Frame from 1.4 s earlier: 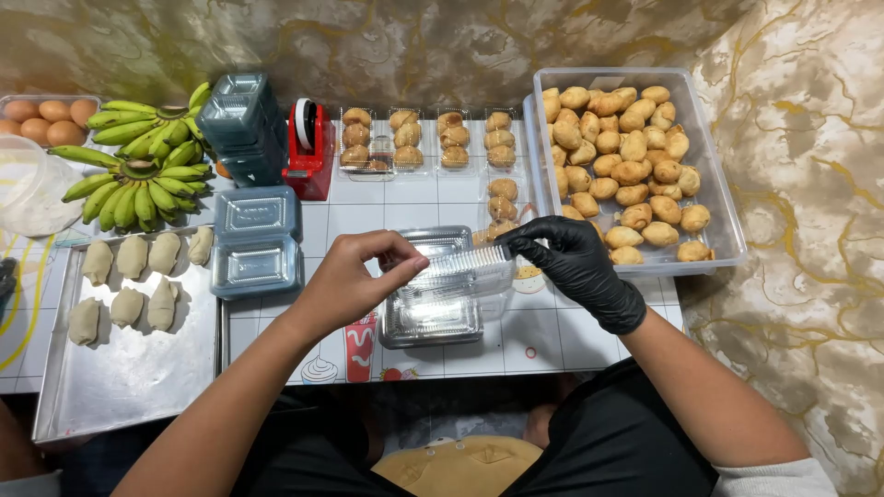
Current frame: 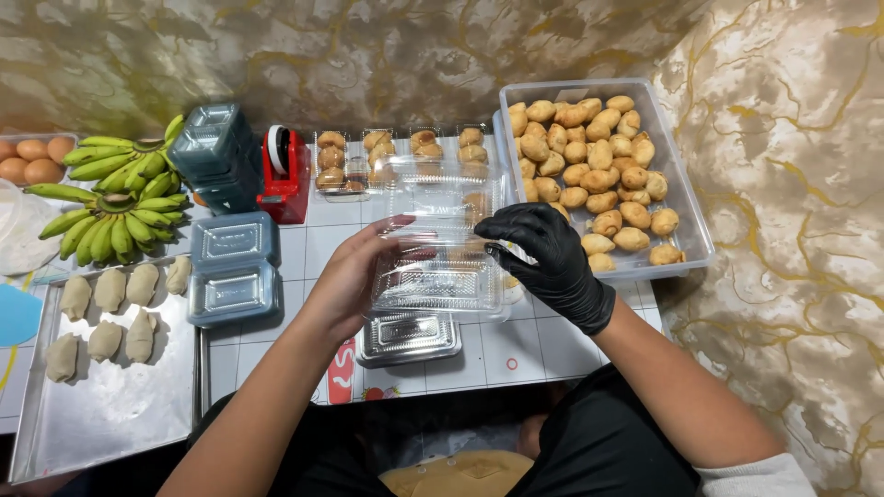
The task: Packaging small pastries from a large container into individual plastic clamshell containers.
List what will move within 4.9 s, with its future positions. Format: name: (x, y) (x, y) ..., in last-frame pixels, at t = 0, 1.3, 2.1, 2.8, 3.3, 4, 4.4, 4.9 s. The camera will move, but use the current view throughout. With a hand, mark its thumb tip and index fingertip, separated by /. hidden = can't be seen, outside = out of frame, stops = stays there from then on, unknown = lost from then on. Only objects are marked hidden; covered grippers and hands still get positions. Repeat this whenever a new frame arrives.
clear plastic clamshell container: (439, 248) (435, 229) (433, 228) (430, 239) (429, 236) (441, 225) (435, 216) (435, 212)
golden oval pastry: (533, 146) (533, 146) (533, 146) (528, 135) (530, 135) (461, 208) (455, 227) (469, 212)
left hand: (392, 243)/(414, 219) (390, 220)/(408, 209) (385, 220)/(404, 208) (390, 218)/(407, 207) (393, 219)/(410, 210) (392, 218)/(419, 218) (406, 220)/(426, 215) (401, 221)/(423, 212)
right hand: (485, 241)/(481, 226) (558, 187)/(570, 165) (573, 218)/(588, 207) (536, 152)/(536, 126) (532, 151)/(534, 124) (468, 234)/(480, 186) (464, 246)/(477, 210) (479, 230)/(494, 198)

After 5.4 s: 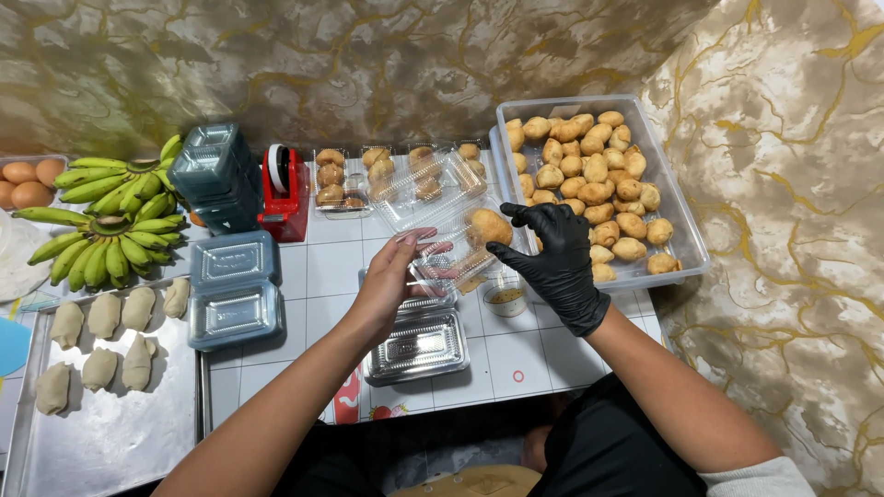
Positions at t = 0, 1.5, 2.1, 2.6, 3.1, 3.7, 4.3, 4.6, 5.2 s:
clear plastic clamshell container: (446, 229) (442, 241) (443, 243) (442, 236) (437, 240) (438, 240) (450, 250) (455, 264) (461, 264)
golden oval pastry: (490, 228) (488, 238) (486, 243) (484, 240) (478, 244) (479, 242) (492, 252) (501, 279) (506, 285)
pair of small golden pastries: hidden hidden hidden hidden hidden hidden (583, 176) (469, 261) (468, 276)
left hand: (412, 236)/(432, 232) (406, 237)/(435, 231) (407, 235)/(433, 231) (404, 233)/(432, 228) (398, 238)/(428, 233) (398, 238)/(428, 233) (414, 241)/(444, 237) (415, 248)/(447, 249) (419, 249)/(442, 250)
right hand: (488, 241)/(505, 207) (482, 253)/(499, 220) (583, 176)/(594, 180) (648, 177)/(648, 160) (640, 179)/(634, 161) (644, 178)/(640, 158) (582, 198)/(586, 150) (473, 291)/(468, 248) (474, 304)/(470, 264)

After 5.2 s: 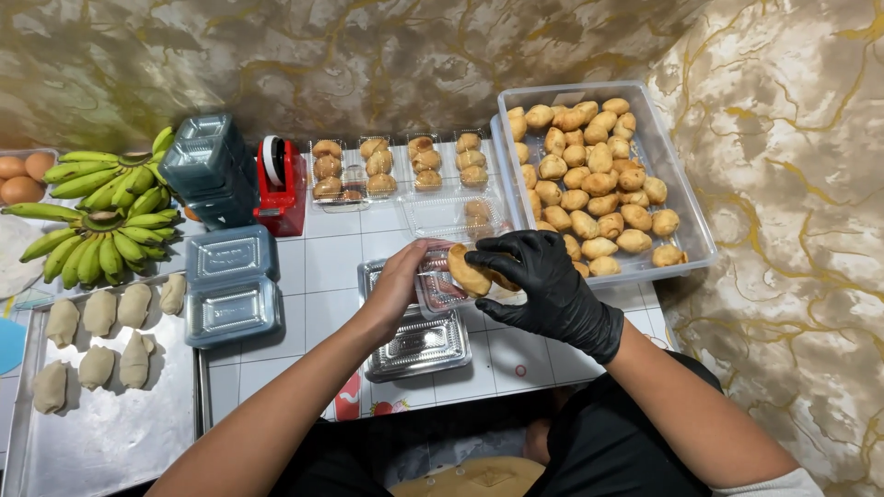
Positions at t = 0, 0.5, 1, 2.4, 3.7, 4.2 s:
golden oval pastry: (507, 279) (509, 278) (508, 279) hidden (489, 259) (490, 261)
left hand: (417, 243)/(441, 243) (416, 245)/(439, 244) (423, 244)/(445, 244) (433, 249)/(455, 247) (401, 229)/(438, 234) (400, 230)/(439, 235)
right hand: (474, 299)/(470, 258) (476, 286)/(475, 255) (474, 283)/(470, 255) (467, 294)/(463, 267) (652, 178)/(654, 171) (619, 190)/(631, 167)

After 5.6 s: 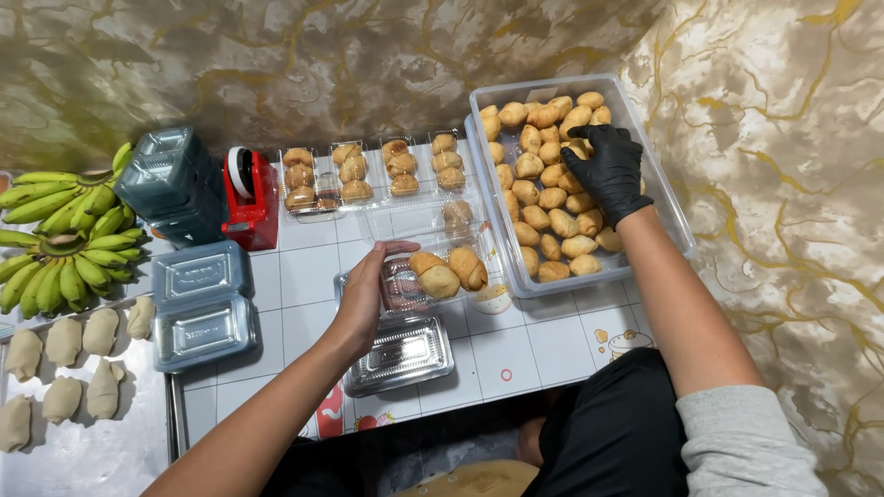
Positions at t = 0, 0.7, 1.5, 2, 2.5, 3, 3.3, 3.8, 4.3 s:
right hand: (564, 150)/(572, 133) (511, 137)/(498, 121) (600, 149)/(605, 136) (596, 169)/(615, 164) (568, 151)/(591, 148) (586, 151)/(607, 133) (585, 152)/(601, 138) (570, 187)/(579, 167) (520, 158)/(514, 135)

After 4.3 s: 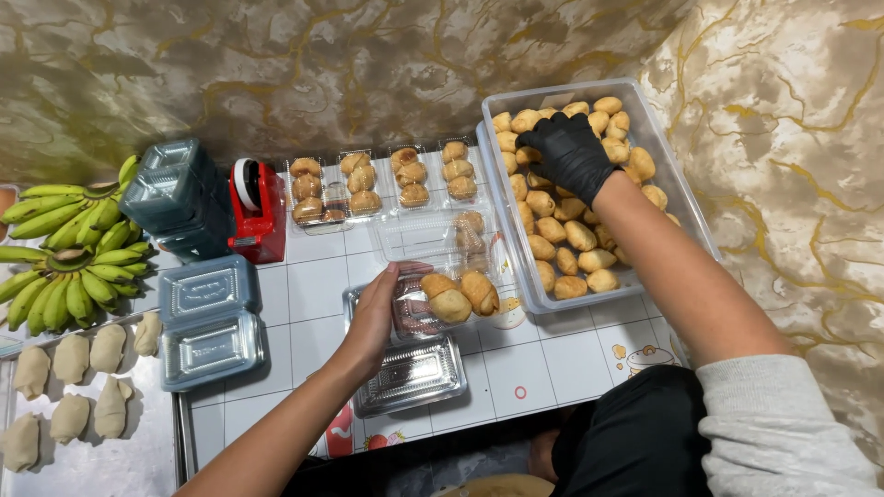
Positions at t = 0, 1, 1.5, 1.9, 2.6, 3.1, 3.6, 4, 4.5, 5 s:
clear plastic clamshell container: (442, 277) (443, 280) (443, 278) (450, 291) (450, 297) (448, 297) (452, 291) (446, 282) (455, 294) (457, 287)
golden oval pastry: (479, 291) (481, 295) (481, 292) (493, 324) hidden hidden hidden (484, 284) (493, 308) (481, 313)
pair of small golden pastries: (446, 298) (448, 301) (447, 299) (453, 308) (463, 324) (464, 319) (465, 314) (447, 290) (455, 305) (457, 287)
pale golden round pastry: (545, 177) (547, 179) (554, 168) (447, 304) (430, 325) (431, 320) (430, 310) (411, 297) (417, 305) (432, 262)
left hand: (400, 257)/(421, 257) (396, 267)/(436, 266) (393, 263)/(432, 264) (403, 265)/(440, 277) (409, 271)/(427, 284) (418, 269)/(442, 277) (407, 269)/(424, 275) (383, 255)/(424, 257) (381, 252)/(437, 266) (418, 270)/(405, 253)
right hand: (532, 166)/(526, 143) (554, 199)/(554, 165) (555, 191)/(567, 156) (458, 317)/(448, 275) (437, 352)/(430, 302) (437, 342)/(427, 298) (432, 336)/(430, 283) (501, 237)/(497, 220) (548, 214)/(491, 242) (466, 307)/(468, 264)

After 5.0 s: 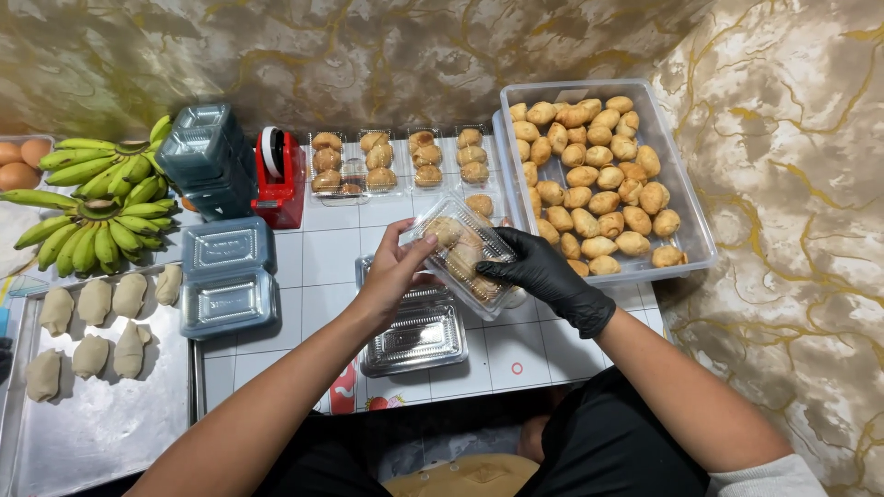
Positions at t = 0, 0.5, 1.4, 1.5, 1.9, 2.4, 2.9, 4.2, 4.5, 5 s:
clear plastic clamshell container: (466, 257) (472, 250) (475, 253) (478, 256) (480, 275) (482, 274) (471, 291) (452, 266) (453, 270) (453, 261)
golden oval pastry: (486, 283) (490, 279) (491, 285) (498, 283) (508, 297) (511, 295) (495, 315) (482, 273) (481, 281) (480, 267)
pair of small golden pastries: (466, 257) (471, 250) (474, 256) (476, 256) (478, 273) (481, 272) (468, 291) (449, 269) (452, 274) (449, 262)
pale golden round pastry: (443, 232) (450, 223) (457, 226) (459, 225) (452, 247) (457, 245) (441, 268) (420, 263) (426, 267) (423, 260)
left hand: (432, 237)/(418, 223) (436, 240)/(428, 215) (437, 239)/(428, 247) (441, 242)/(426, 241) (447, 247)/(445, 217) (443, 248)/(442, 206) (438, 244)/(432, 228) (425, 244)/(429, 236) (433, 243)/(432, 228) (426, 234)/(420, 224)
right hand: (473, 275)/(477, 237) (477, 253)/(475, 237) (474, 247)/(471, 242) (482, 238)/(476, 240) (484, 248)/(479, 251) (483, 248)/(479, 256) (481, 265)/(470, 264) (491, 244)/(501, 211) (475, 291)/(484, 247) (464, 297)/(480, 237)

